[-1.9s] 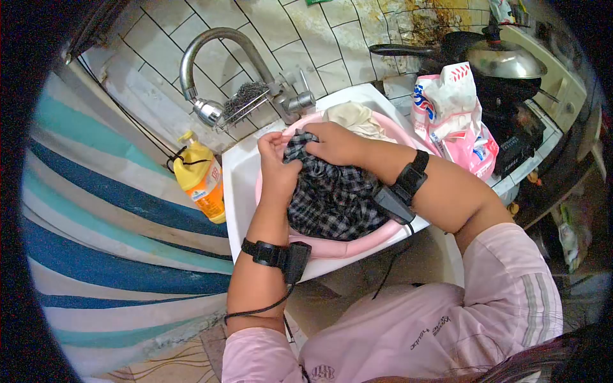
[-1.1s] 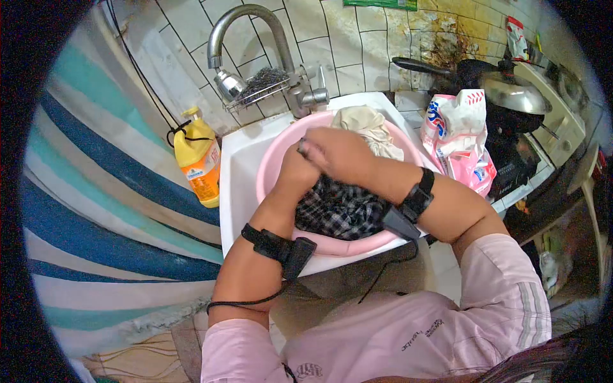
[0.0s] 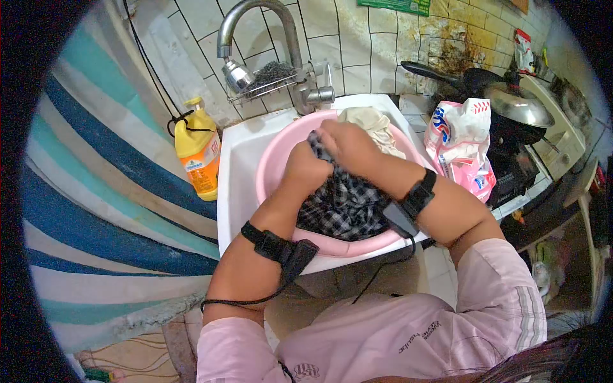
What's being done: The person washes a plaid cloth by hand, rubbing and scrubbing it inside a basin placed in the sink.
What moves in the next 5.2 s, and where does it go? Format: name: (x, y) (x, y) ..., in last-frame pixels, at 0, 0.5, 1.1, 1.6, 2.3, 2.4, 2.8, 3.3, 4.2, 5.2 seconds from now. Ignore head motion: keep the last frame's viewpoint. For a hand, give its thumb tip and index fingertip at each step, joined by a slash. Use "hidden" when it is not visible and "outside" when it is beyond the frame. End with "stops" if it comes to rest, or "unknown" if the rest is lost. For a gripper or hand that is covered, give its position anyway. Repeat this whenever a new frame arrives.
black and white plaid cloth: (340, 200) (341, 204) (331, 183) (334, 188) (338, 198) (340, 190) (335, 183) (336, 199) stops
left hand: (324, 163)/(320, 150) (326, 160)/(326, 147) (293, 133)/(288, 116) (309, 117)/(309, 112) (304, 121)/(323, 126) (315, 116)/(334, 125) (306, 120)/(309, 123) (298, 117)/(313, 123) (297, 120)/(317, 125) (304, 125)/(318, 125)
right hand: (321, 128)/(328, 132) (312, 132)/(322, 135) (318, 143)/(325, 103) (328, 131)/(325, 117) (317, 126)/(326, 127) (323, 121)/(331, 123) (325, 115)/(327, 109) (316, 132)/(323, 128) (319, 138)/(316, 125) (323, 138)/(319, 130)

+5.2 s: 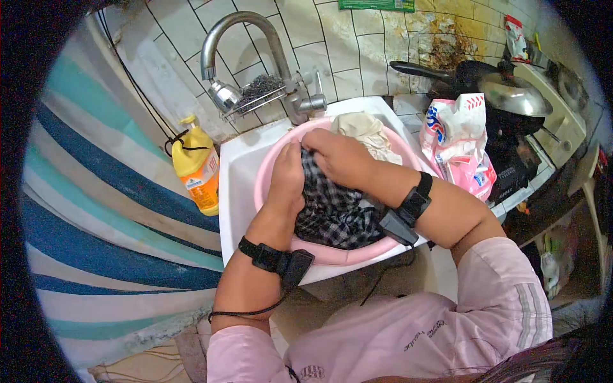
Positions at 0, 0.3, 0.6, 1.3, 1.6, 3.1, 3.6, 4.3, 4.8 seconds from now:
black and white plaid cloth: (333, 209) (337, 207) (336, 212) (341, 217) (339, 218) (337, 217) (328, 191) (328, 189) (333, 206)
left hand: (296, 137)/(310, 135) (300, 135)/(314, 138) (296, 140)/(314, 141) (303, 143)/(319, 142) (300, 143)/(317, 145) (296, 137)/(313, 134) (288, 133)/(294, 142) (309, 153)/(289, 133) (316, 173)/(315, 170)
right hand: (315, 149)/(310, 142) (313, 138)/(317, 138) (308, 145)/(314, 143) (305, 154)/(310, 149) (301, 166)/(305, 158) (301, 152)/(310, 147) (323, 119)/(325, 115) (336, 127)/(328, 116) (319, 163)/(308, 150)

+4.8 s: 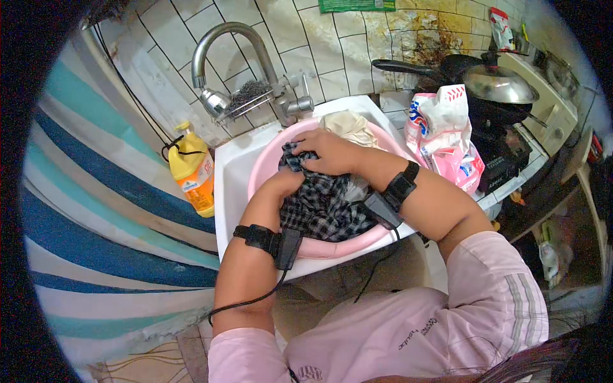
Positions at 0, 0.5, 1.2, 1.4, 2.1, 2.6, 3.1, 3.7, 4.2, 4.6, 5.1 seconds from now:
black and white plaid cloth: (323, 202) (323, 206) (318, 189) (318, 190) (320, 188) (322, 196) (325, 199) (325, 210) (325, 212) (325, 209) (326, 202)
left hand: (305, 172)/(306, 169) (307, 184)/(307, 186) (296, 160)/(286, 135) (295, 159)/(280, 125) (316, 168)/(314, 143) (307, 160)/(301, 141) (311, 163)/(306, 144) (308, 156)/(306, 139) (315, 163)/(310, 156) (312, 161)/(309, 149) (306, 165)/(311, 146)
right hand: (306, 161)/(295, 149) (306, 172)/(309, 166) (305, 145)/(315, 108) (312, 157)/(296, 122) (310, 132)/(308, 115) (299, 146)/(296, 127) (297, 130)/(306, 130) (293, 138)/(304, 139) (292, 157)/(299, 149) (292, 154)/(296, 146) (301, 134)/(308, 134)

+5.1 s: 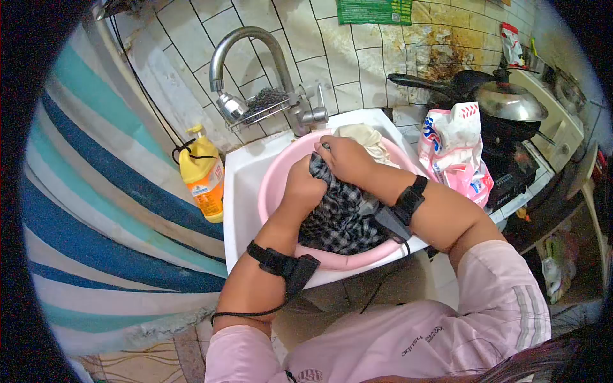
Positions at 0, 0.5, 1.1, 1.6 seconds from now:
black and white plaid cloth: (338, 214) (339, 225) (336, 209) (323, 194)
left hand: (320, 177)/(326, 158) (321, 172)/(324, 158) (329, 180)/(328, 151) (290, 154)/(275, 137)
right hand: (316, 146)/(323, 146) (305, 163)/(311, 159) (317, 138)/(322, 136) (330, 141)/(328, 121)

